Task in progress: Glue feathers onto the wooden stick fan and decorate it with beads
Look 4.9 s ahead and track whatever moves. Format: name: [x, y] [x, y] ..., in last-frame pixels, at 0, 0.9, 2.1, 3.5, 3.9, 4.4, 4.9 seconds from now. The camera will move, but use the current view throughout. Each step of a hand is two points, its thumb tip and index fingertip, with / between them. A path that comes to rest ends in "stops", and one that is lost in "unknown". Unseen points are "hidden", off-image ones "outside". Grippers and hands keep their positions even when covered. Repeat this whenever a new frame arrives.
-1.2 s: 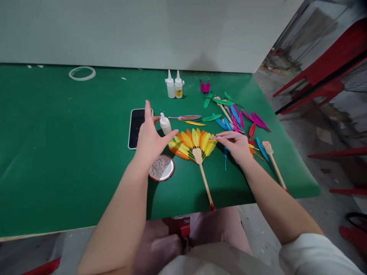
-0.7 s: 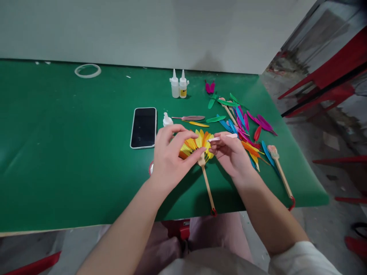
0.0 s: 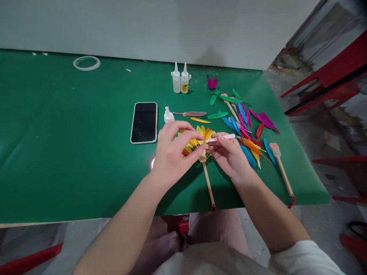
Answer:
pink tweezers: [221, 138] [223, 139] [227, 141] [230, 138] stops
left hand: [204, 144]/[202, 138] [199, 142]/[198, 138] [201, 145]/[202, 142] [172, 126]/[174, 121] [175, 129]/[175, 127] [176, 130]/[176, 128] [177, 131]/[179, 129]

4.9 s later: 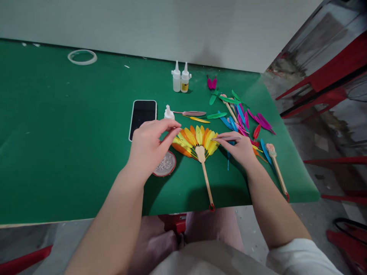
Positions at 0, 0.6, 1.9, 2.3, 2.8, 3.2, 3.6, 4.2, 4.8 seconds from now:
pink tweezers: [228, 138] [228, 138] [225, 139] [225, 139] [224, 140] [225, 139] [236, 134] stops
left hand: [178, 130]/[180, 128] [179, 131]/[180, 132] [202, 138]/[210, 137] [202, 140]/[210, 140] [201, 142]/[210, 142] [203, 142]/[209, 143] [202, 140]/[212, 141] [201, 141]/[211, 141] [202, 142]/[208, 143]
right hand: [218, 140]/[216, 139] [219, 140]/[216, 139] [217, 141]/[215, 141] [217, 141]/[214, 141] [217, 141]/[214, 142] [219, 141]/[216, 139] [227, 135]/[224, 134] stops

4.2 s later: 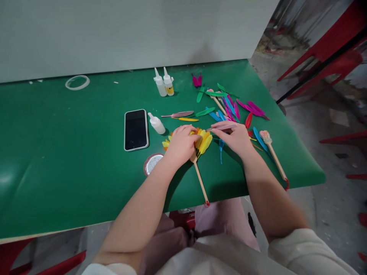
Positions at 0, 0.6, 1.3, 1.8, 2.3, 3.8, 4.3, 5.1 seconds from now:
pink tweezers: [222, 128] [222, 128] [222, 128] [224, 131] [188, 142] [194, 133] [188, 136] [194, 132]
left hand: [191, 140]/[202, 139] [192, 140]/[199, 140] [192, 134]/[192, 133] [175, 136]/[182, 132] [166, 141]/[167, 140] [166, 147]/[166, 139] [171, 152]/[172, 150] [151, 144]/[160, 148]
right hand: [213, 130]/[210, 130] [211, 131]/[209, 131] [214, 129]/[211, 130] [210, 135]/[209, 129] [177, 148]/[170, 141] [188, 132]/[189, 134] [184, 133]/[185, 138] [190, 129]/[190, 133]

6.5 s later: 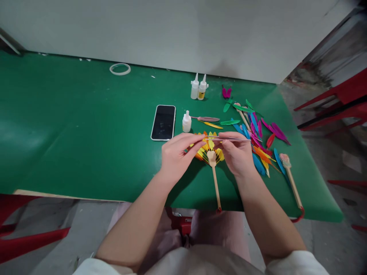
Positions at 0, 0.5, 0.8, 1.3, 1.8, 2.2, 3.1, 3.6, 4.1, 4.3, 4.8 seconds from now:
pink tweezers: [229, 140] [229, 141] [241, 134] [228, 144] [228, 144] [227, 144] [232, 140] [231, 138] [229, 135] [230, 132] [233, 131]
left hand: [202, 143]/[206, 138] [205, 143]/[203, 144] [198, 139]/[194, 139] [198, 139]/[201, 138] [198, 142]/[201, 142] [197, 142]/[201, 142] [190, 131]/[195, 134] [162, 127]/[161, 134] [164, 133]/[159, 122] [190, 137]/[173, 112] [194, 131]/[193, 122]
right hand: [222, 141]/[222, 135] [218, 143]/[219, 137] [232, 137]/[230, 133] [218, 147]/[218, 140] [215, 147]/[216, 140] [214, 147]/[214, 140] [222, 142]/[222, 136] [224, 140]/[222, 134] [223, 136]/[220, 131] [231, 129]/[227, 130] [234, 129]/[230, 130]

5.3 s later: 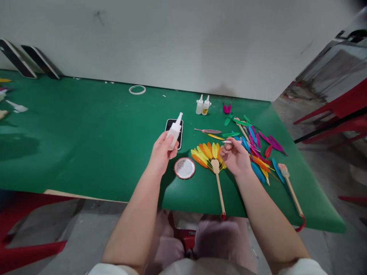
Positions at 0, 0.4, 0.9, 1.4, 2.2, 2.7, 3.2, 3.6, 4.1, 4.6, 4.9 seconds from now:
pink tweezers: [231, 142] [221, 142] [217, 144] [207, 148] [208, 151] [205, 155] [204, 155] [210, 149] [213, 147] stops
white glue bottle with yellow label: [174, 132] [159, 130] [160, 130] [154, 136] [158, 143] [171, 148] [168, 149] [163, 147] [161, 146] [174, 141] [170, 143]
left hand: [173, 135]/[177, 135] [156, 129]/[168, 133] [158, 130]/[161, 133] [142, 130]/[158, 135] [173, 137]/[168, 135] [186, 140]/[182, 141] [183, 141]/[177, 149] [180, 139]/[175, 148] [177, 136]/[172, 145] [171, 133]/[180, 127] [177, 135]/[173, 131]
right hand: [233, 139]/[230, 140] [225, 134]/[222, 141] [212, 141]/[213, 146] [199, 149]/[197, 152] [198, 151]/[197, 152] [195, 156]/[193, 158] [194, 157]/[193, 159] [201, 149]/[200, 151] [209, 144]/[206, 146] stops

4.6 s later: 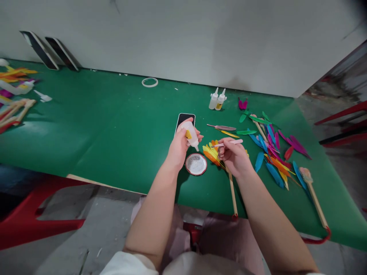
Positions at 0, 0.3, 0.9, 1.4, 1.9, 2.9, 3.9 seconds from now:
pink tweezers: [229, 143] [228, 143] [229, 143] [228, 143] [229, 143] [230, 144] [217, 154]
white glue bottle with yellow label: [190, 134] [187, 137] [185, 136] [185, 138] [185, 135] [186, 126] [172, 126]
left hand: [186, 126]/[194, 121] [192, 129]/[187, 125] [180, 123]/[189, 117] [188, 126]/[185, 123] [182, 123]/[185, 119] [181, 126]/[186, 117] [178, 133]/[173, 113]
right hand: [224, 141]/[221, 143] [224, 141]/[221, 143] [224, 141]/[220, 143] [224, 142]/[220, 143] [224, 141]/[220, 143] [222, 143]/[218, 143] [208, 156]/[206, 154]

